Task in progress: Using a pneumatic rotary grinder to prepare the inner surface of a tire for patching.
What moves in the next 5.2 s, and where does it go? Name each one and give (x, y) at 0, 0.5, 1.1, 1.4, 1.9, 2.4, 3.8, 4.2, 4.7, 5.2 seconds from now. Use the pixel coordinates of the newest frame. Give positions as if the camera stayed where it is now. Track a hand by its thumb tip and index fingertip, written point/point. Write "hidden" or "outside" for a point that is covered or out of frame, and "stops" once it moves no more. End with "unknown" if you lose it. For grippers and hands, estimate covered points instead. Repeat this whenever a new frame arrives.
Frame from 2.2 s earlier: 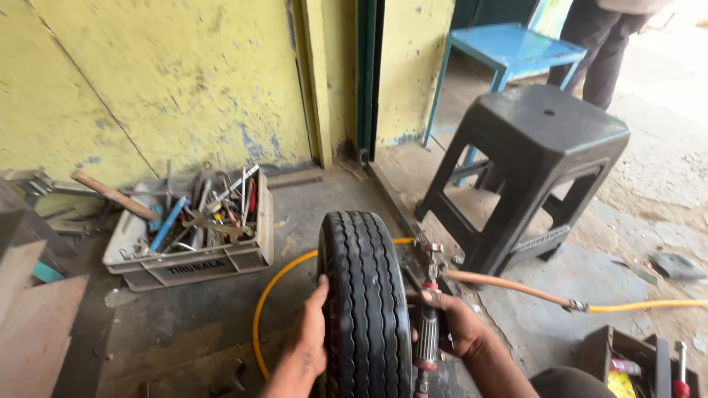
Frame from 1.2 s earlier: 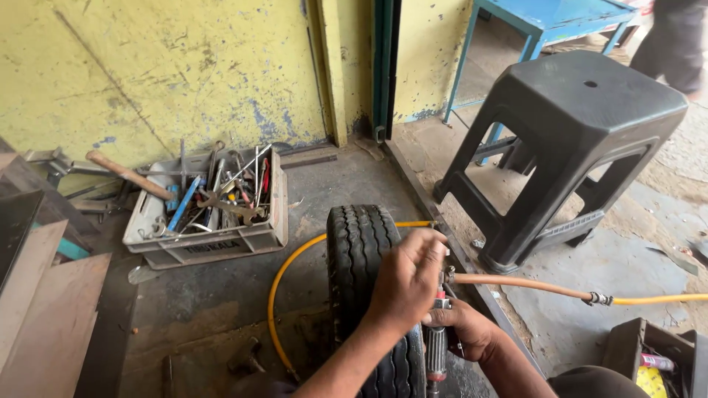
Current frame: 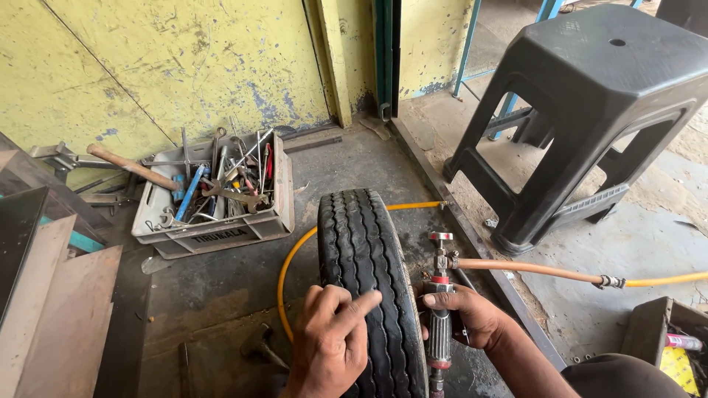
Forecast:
pneumatic rotary grinder with air hose: (439, 323) (537, 274) (481, 265) (476, 259) (476, 251) (475, 251) (489, 255) (482, 254) (474, 257) (481, 253)
left hand: (355, 308)/(369, 295) (321, 230)/(295, 217) (333, 230)/(334, 229) stops
right hand: (427, 297)/(410, 296) (553, 249)/(526, 245) (510, 230)/(493, 229) (503, 225)/(491, 226) (499, 220)/(487, 224) (497, 223)/(489, 226) (510, 216)/(500, 221) (506, 222)/(494, 225) (500, 224)/(488, 226) (499, 224)/(489, 226)

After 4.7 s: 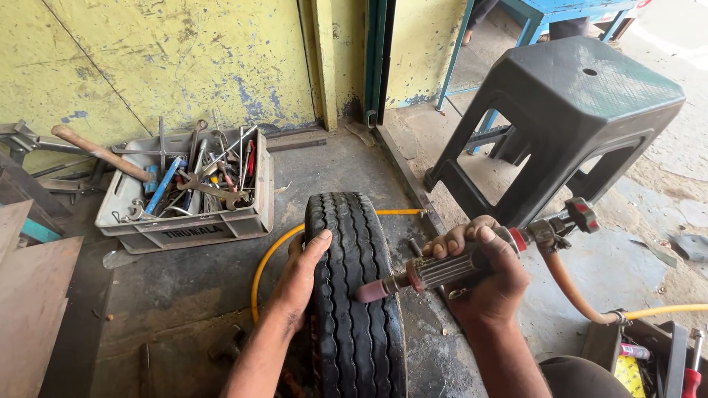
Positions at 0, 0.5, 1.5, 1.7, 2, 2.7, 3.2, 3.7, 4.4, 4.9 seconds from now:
right hand: (488, 232)/(476, 234) (488, 232)/(478, 234) (493, 229)/(484, 231) (488, 228)/(478, 232) (482, 232)/(473, 236) (475, 231)/(464, 235) (464, 231)/(455, 236) (480, 227)/(468, 231) (501, 229)/(484, 232) (491, 232)/(478, 235)

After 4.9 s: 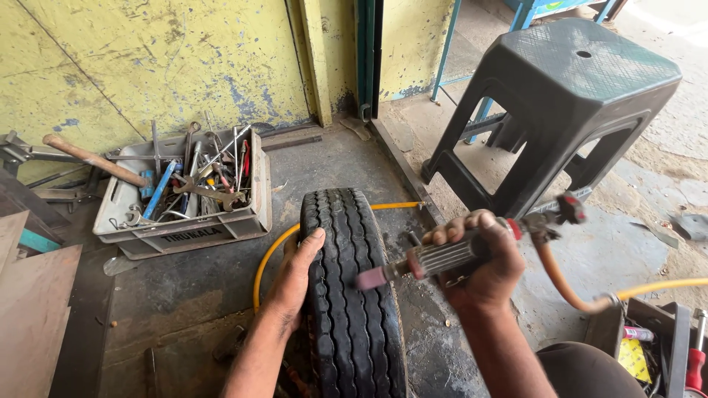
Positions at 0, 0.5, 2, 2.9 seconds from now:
pneumatic rotary grinder with air hose: (460, 252) (479, 250) (451, 261) (453, 251)
right hand: (482, 221)/(469, 225) (501, 217)/(487, 220) (476, 221)/(459, 227) (481, 229)/(462, 227)

